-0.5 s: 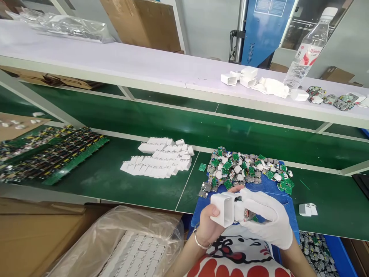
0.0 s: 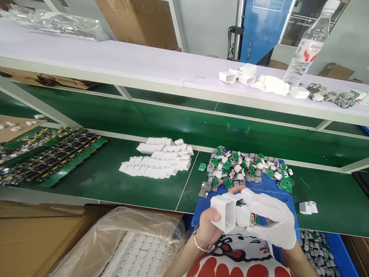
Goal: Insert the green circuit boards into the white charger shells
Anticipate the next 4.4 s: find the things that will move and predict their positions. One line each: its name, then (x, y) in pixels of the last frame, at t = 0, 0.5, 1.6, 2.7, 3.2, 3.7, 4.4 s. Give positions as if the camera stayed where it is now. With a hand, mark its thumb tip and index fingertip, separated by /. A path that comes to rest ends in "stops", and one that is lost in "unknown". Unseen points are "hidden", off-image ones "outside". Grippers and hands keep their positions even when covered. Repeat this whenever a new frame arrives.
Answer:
bunch of white charger shells: (229, 212) (228, 207) (231, 204) (247, 225) hidden hidden (232, 193)
green circuit board with pale coating: (246, 215) (244, 208) (243, 202) (261, 224) (266, 233) (248, 210) (233, 190)
left hand: (222, 223)/(249, 184) (218, 212)/(242, 182) (221, 201)/(240, 189) (243, 237)/(259, 207) unknown
right hand: (245, 226)/(242, 213) (245, 216)/(240, 199) (246, 208)/(245, 191) (253, 242)/(246, 202) (273, 253)/(249, 217) (266, 255)/(244, 224) (256, 211)/(258, 207)

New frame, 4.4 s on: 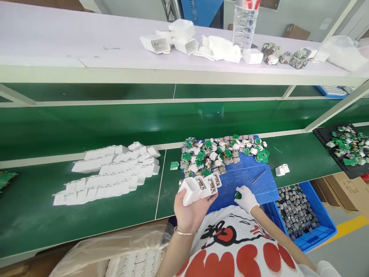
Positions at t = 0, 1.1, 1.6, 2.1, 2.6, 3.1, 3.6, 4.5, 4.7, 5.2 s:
bunch of white charger shells: (199, 188) (206, 191) (206, 194) (206, 195) (202, 193) (206, 195) (208, 207) (211, 205) (219, 203) (226, 209)
green circuit board with pale coating: (201, 184) (207, 187) (207, 190) (207, 191) (204, 191) (207, 192) hidden hidden hidden hidden
green circuit board with pale coating: (238, 195) (232, 174) (232, 174) (231, 178) (229, 181) (227, 175) (207, 217) (201, 216) (199, 216) (203, 217)
left hand: (186, 186)/(196, 178) (195, 188)/(204, 180) (194, 191)/(203, 183) (194, 192)/(204, 184) (189, 192)/(200, 182) (192, 196)/(204, 180) (206, 214)/(221, 183) (210, 213)/(221, 183) (208, 210)/(222, 185) (210, 204)/(225, 196)
right hand: (237, 190)/(238, 186) (246, 176)/(251, 169) (235, 175)/(238, 175) unknown

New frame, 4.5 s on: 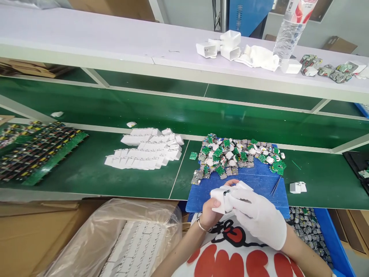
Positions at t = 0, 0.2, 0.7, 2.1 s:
bunch of white charger shells: (225, 199) (233, 199) (239, 206) (274, 218)
green circuit board with pale coating: (227, 199) (226, 198) (229, 200) (291, 194)
left hand: (223, 205)/(237, 181) (222, 202)/(238, 183) (224, 197)/(238, 194) (262, 199)/(283, 211)

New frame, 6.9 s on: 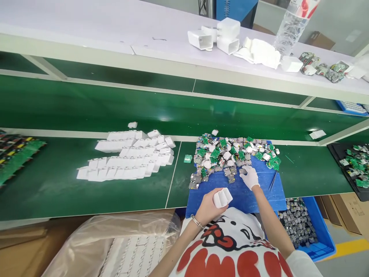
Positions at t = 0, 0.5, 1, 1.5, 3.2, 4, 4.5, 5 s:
pair of white charger shells: (223, 198) (224, 196) (225, 203) (224, 206) (221, 199) (220, 202) (221, 206) (224, 207)
green circuit board with grey coating: (243, 171) (248, 174) (236, 199) (233, 204) (226, 197) hidden hidden hidden
green circuit board with grey coating: (231, 178) (231, 178) (231, 178) (231, 178) (231, 181) (230, 199) (226, 208) (227, 210)
left hand: (226, 205)/(226, 192) (228, 204)/(227, 190) (229, 211)/(231, 193) (229, 214)/(232, 195) (226, 208)/(226, 192) (225, 208)/(227, 193) (228, 212)/(230, 195) (230, 212)/(232, 195)
right hand: (243, 174)/(243, 167) (245, 175)/(249, 171) (241, 204)/(238, 191) (235, 207)/(228, 199) (234, 178)/(237, 176) (231, 205)/(230, 194) (229, 212)/(224, 211) (230, 212)/(225, 211)

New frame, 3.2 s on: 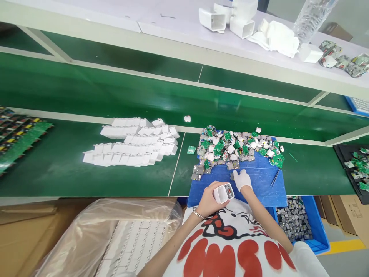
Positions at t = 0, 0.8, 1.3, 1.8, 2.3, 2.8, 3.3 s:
pair of white charger shells: (224, 192) (223, 195) (224, 199) (227, 200) (248, 194) (280, 182) (301, 176)
green circuit board with grey coating: (229, 191) hidden hidden hidden (255, 193) hidden hidden
green circuit board with grey coating: (233, 175) (233, 193) (228, 201) (229, 203) (247, 194) (291, 175) (305, 174)
left hand: (228, 201)/(229, 185) (227, 201)/(230, 186) (230, 205)/(233, 189) (232, 206)/(235, 189) (252, 202)/(252, 188) (285, 190)/(282, 175) (306, 182)/(303, 169)
right hand: (237, 172)/(240, 171) (234, 199)/(233, 188) (231, 206)/(226, 204) (232, 206)/(227, 204) (255, 203)/(247, 188) (301, 181)/(290, 170) (314, 179)/(308, 166)

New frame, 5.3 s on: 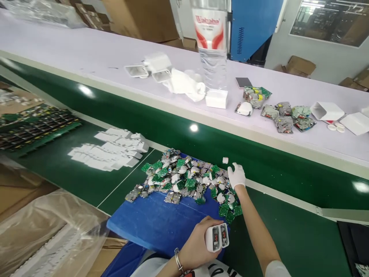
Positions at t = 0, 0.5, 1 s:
pair of white charger shells: (217, 238) (182, 235) (149, 230)
green circuit board with grey coating: (224, 235) (189, 230) (157, 224)
green circuit board with grey coating: (216, 238) (179, 236) (146, 231)
green circuit board with white coating: (233, 168) (221, 188) (203, 219)
green circuit board with white coating: (225, 160) (220, 171) (185, 223)
left hand: (220, 248)/(226, 228) (185, 244)/(191, 223) (152, 239)/(156, 219)
right hand: (229, 167)/(232, 164) (211, 175)/(214, 172) (180, 229)/(184, 220)

